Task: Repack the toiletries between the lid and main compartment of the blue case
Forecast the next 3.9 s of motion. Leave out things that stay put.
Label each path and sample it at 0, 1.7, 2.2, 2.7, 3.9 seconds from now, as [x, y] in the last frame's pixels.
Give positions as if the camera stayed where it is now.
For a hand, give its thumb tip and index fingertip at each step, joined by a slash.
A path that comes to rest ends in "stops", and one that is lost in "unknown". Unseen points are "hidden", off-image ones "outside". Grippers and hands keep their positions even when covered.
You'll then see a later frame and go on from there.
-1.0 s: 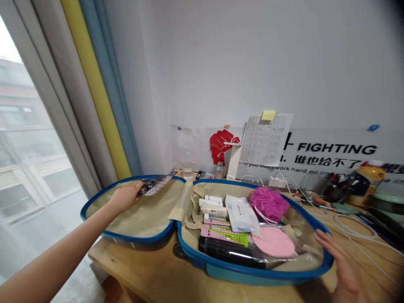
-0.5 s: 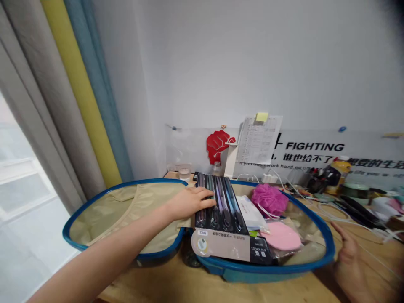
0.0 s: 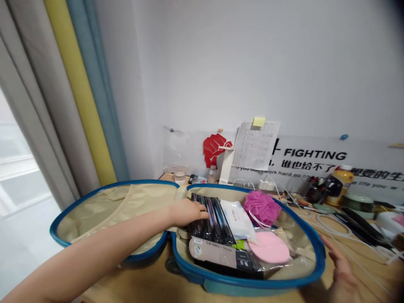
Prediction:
black toothbrush multipack: [218, 231] [236, 222] [236, 222] [236, 222] [203, 183]
blue hard-shell case: [188, 229] [198, 224] [204, 223] [200, 227] [200, 227]
right hand: [345, 269]/[321, 235] [318, 240]/[309, 224] [319, 230]/[310, 218] [251, 213]/[249, 209] [218, 167]/[214, 159]

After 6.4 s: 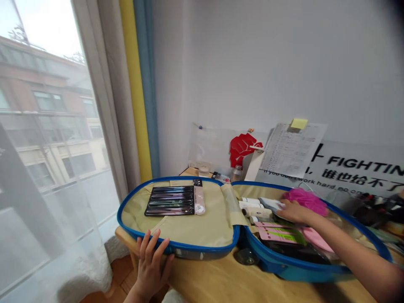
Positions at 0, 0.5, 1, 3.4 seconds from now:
white soft packet: [273, 205] [229, 213] [159, 227] [162, 221]

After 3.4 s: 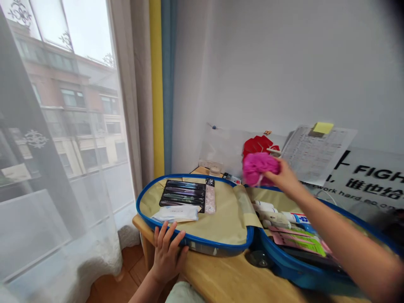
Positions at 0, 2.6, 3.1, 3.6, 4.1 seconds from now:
white toothpaste tube: [297, 219] [295, 209] [224, 187] [182, 204] [179, 208]

